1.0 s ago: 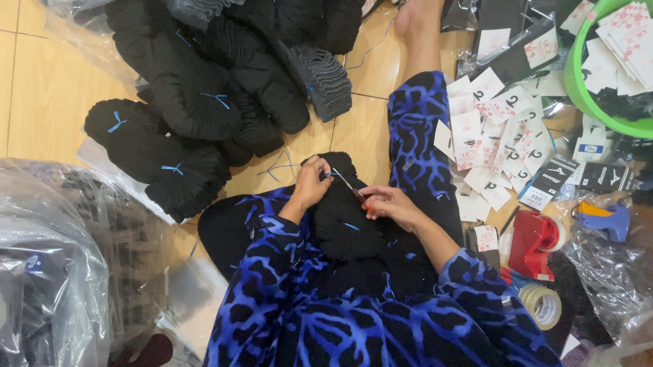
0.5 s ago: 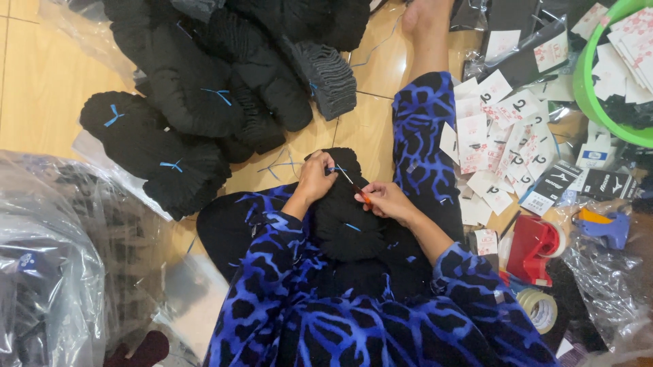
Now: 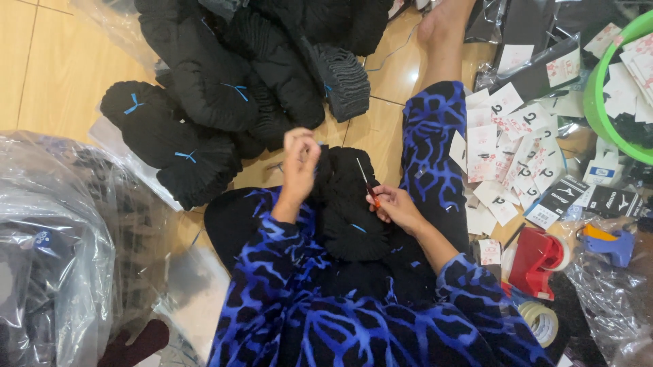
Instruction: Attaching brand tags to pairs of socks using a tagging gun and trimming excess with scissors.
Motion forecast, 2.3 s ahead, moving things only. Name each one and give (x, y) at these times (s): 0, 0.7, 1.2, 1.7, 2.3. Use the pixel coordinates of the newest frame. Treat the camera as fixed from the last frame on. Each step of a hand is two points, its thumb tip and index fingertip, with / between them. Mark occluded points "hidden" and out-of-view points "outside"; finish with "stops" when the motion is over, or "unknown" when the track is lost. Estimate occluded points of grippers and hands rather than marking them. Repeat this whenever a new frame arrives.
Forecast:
orange-handled scissors: (370, 192) (406, 187) (381, 217) (368, 234) (374, 226)
bundle of black socks: (209, 67) (286, 125) (339, 171) (342, 167) (336, 163)
short blue tie: (238, 90) (308, 144) (350, 199) (345, 202) (351, 217)
left hand: (313, 143)/(316, 150) (287, 176)/(267, 166) (343, 206)/(340, 189) (347, 207)/(336, 209) (348, 212)/(347, 219)
right hand: (372, 198)/(371, 194) (392, 203)/(398, 177) (370, 230)/(371, 219) (359, 249)/(365, 243) (365, 242)/(370, 234)

